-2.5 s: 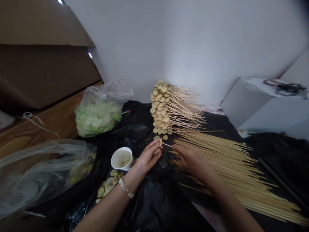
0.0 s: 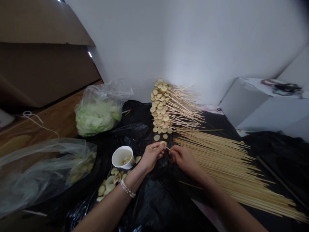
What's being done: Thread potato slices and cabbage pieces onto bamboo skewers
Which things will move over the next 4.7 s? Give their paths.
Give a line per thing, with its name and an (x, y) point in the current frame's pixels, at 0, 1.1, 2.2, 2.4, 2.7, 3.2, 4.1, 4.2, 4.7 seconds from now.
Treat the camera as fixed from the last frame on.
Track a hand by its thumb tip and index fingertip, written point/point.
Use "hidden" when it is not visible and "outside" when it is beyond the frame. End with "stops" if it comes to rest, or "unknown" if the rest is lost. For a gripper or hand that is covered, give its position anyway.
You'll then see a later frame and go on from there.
bamboo skewer: (169, 150) (169, 149) (167, 147) (168, 148) (168, 149) (174, 142) (171, 145) stops
large round potato slice: (164, 144) (164, 146) (164, 145) (164, 145) (164, 145) (170, 138) (167, 141) stops
handful of potato slices: hidden hidden hidden hidden hidden (158, 150) (162, 151) (161, 151) (163, 155)
left hand: (166, 145)/(167, 144) (168, 146)/(169, 146) (167, 145)/(168, 147) (166, 144)/(167, 146) (167, 146)/(168, 148) (160, 140)/(166, 141) (159, 141)/(166, 143) (159, 141)/(167, 143) (168, 148)/(169, 148)
right hand: (172, 151)/(171, 158) (172, 151)/(169, 156) (169, 149)/(168, 154) (171, 151)/(168, 155) (171, 152)/(169, 156) (172, 144)/(170, 147) (168, 147)/(166, 148) (169, 146)/(167, 147) (170, 146)/(169, 147)

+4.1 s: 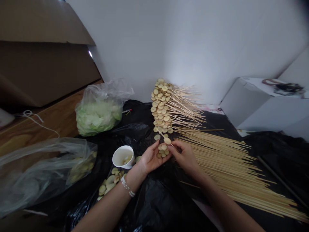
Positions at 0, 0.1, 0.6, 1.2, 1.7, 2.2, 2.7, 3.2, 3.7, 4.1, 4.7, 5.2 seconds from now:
bamboo skewer: (172, 145) (174, 144) (174, 145) (169, 148) (180, 145) (179, 148) (178, 148) stops
large round potato slice: (168, 140) (170, 139) (169, 140) (165, 146) (175, 143) (174, 146) stops
handful of potato slices: (163, 151) (162, 151) (164, 155) (160, 155) (155, 148) stops
left hand: (160, 140)/(167, 143) (160, 141)/(167, 143) (169, 148)/(170, 147) (164, 145)/(166, 146) (157, 141)/(159, 140) (156, 138)/(157, 139) (155, 138)/(157, 137) (156, 138)/(156, 137) (157, 139)/(157, 137) (160, 140)/(159, 139) (157, 139)/(157, 137) (156, 139)/(155, 138)
right hand: (169, 147)/(166, 147) (170, 146)/(168, 147) (171, 146)/(169, 147) (170, 148)/(167, 148) (180, 145)/(177, 148) (180, 148)/(177, 152) (179, 148)/(177, 152) (179, 149)/(176, 153) (178, 149)/(175, 153) (176, 149)/(172, 153) (177, 149)/(173, 151) (177, 148)/(173, 151)

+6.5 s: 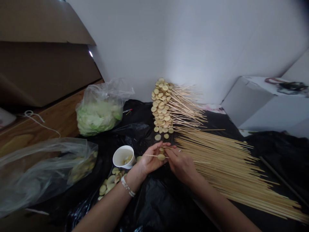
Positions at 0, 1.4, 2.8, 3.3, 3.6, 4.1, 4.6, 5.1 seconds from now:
bamboo skewer: (168, 158) (170, 155) (180, 146) (180, 148) (180, 148) (180, 148) (179, 150) (177, 151)
large round potato slice: (161, 157) (163, 153) (175, 144) (174, 146) (175, 146) (175, 146) (174, 147) (172, 148)
handful of potato slices: (162, 150) (163, 148) (157, 151) (154, 150) (155, 150) (155, 150) hidden hidden
left hand: (163, 144)/(170, 145) (164, 145)/(166, 147) (160, 142)/(161, 140) (156, 139)/(156, 137) (157, 140)/(157, 138) (157, 141)/(156, 137) (159, 141)/(157, 140) (161, 141)/(158, 141)
right hand: (169, 156)/(165, 152) (169, 154)/(165, 149) (176, 149)/(174, 147) (180, 149)/(178, 155) (180, 149)/(178, 154) (180, 149)/(180, 156) (180, 150)/(178, 157) (180, 152)/(176, 157)

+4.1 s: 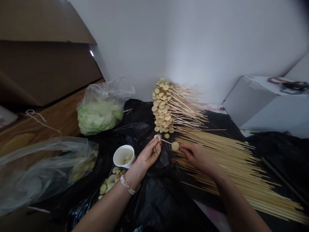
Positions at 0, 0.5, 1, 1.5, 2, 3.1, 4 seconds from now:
bamboo skewer: (180, 148) (179, 150) (177, 150) (176, 151) (174, 151) (178, 147) (178, 149)
pale potato slice: (157, 139) (158, 139) (158, 139) (158, 140) (164, 143) (167, 138) (166, 142)
left hand: (158, 140)/(157, 137) (160, 141)/(158, 139) (161, 140)/(159, 141) (162, 141)/(160, 142) (168, 145)/(166, 144) (162, 146)/(163, 138) (158, 140)/(156, 137)
right hand: (181, 149)/(180, 156) (181, 150)/(179, 157) (180, 152)/(177, 157) (178, 152)/(175, 157) (176, 152)/(173, 157) (178, 148)/(174, 151) (179, 150)/(178, 156)

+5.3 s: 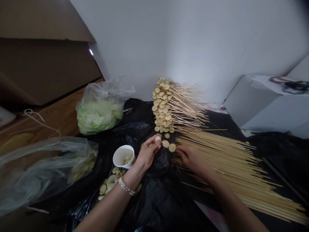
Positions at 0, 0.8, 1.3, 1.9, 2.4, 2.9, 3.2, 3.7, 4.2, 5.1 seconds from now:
pale potato slice: (166, 144) (165, 145) (165, 143) (168, 138) (168, 138) (167, 139) (168, 138) (168, 140) (167, 142) (167, 143)
round potato slice: (158, 140) (159, 141) (161, 140) (164, 135) (163, 135) (162, 136) (164, 135) (163, 138) (162, 140) (162, 142)
left hand: (162, 142)/(159, 135) (163, 143)/(160, 137) (163, 142)/(161, 137) (158, 151)/(161, 136) (159, 140)/(163, 139) (156, 139)/(160, 139) (159, 141)/(159, 137) (158, 139)/(157, 136) (158, 139)/(156, 137) (161, 141)/(159, 136)
right hand: (178, 151)/(176, 157) (176, 152)/(174, 158) (176, 150)/(175, 157) (178, 147)/(174, 150) stops

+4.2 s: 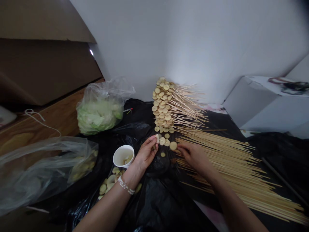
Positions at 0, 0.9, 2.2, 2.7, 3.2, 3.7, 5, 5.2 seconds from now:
bamboo skewer: (178, 148) (178, 149) (176, 149) (175, 147) (188, 133) (194, 96) hidden hidden
large round potato slice: (173, 146) (173, 146) (171, 147) (170, 144) (179, 128) (189, 90) hidden hidden
pale potato slice: (167, 142) (166, 143) (165, 143) (164, 141) (173, 124) (184, 87) hidden hidden
round potato slice: (162, 140) (162, 142) (161, 141) (160, 138) (169, 120) (180, 83) hidden hidden
small potato slice: (157, 139) (158, 138) (159, 138) (158, 136) (166, 118) (177, 81) hidden hidden
handful of potato slices: hidden hidden hidden (156, 149) (157, 149) (157, 149) (159, 143) (158, 142)
left hand: (157, 139)/(155, 137) (161, 141)/(159, 136) (160, 141)/(159, 136) (161, 141)/(160, 139) (162, 140)/(162, 137) (162, 143)/(162, 139) (161, 150)/(162, 136) (162, 146)/(163, 136)
right hand: (179, 149)/(175, 150) (178, 148)/(174, 151) (176, 149)/(171, 150) (176, 148)/(172, 148) (189, 135)/(186, 136) (197, 98)/(194, 99) (186, 132)/(182, 134) (186, 136)/(185, 140)

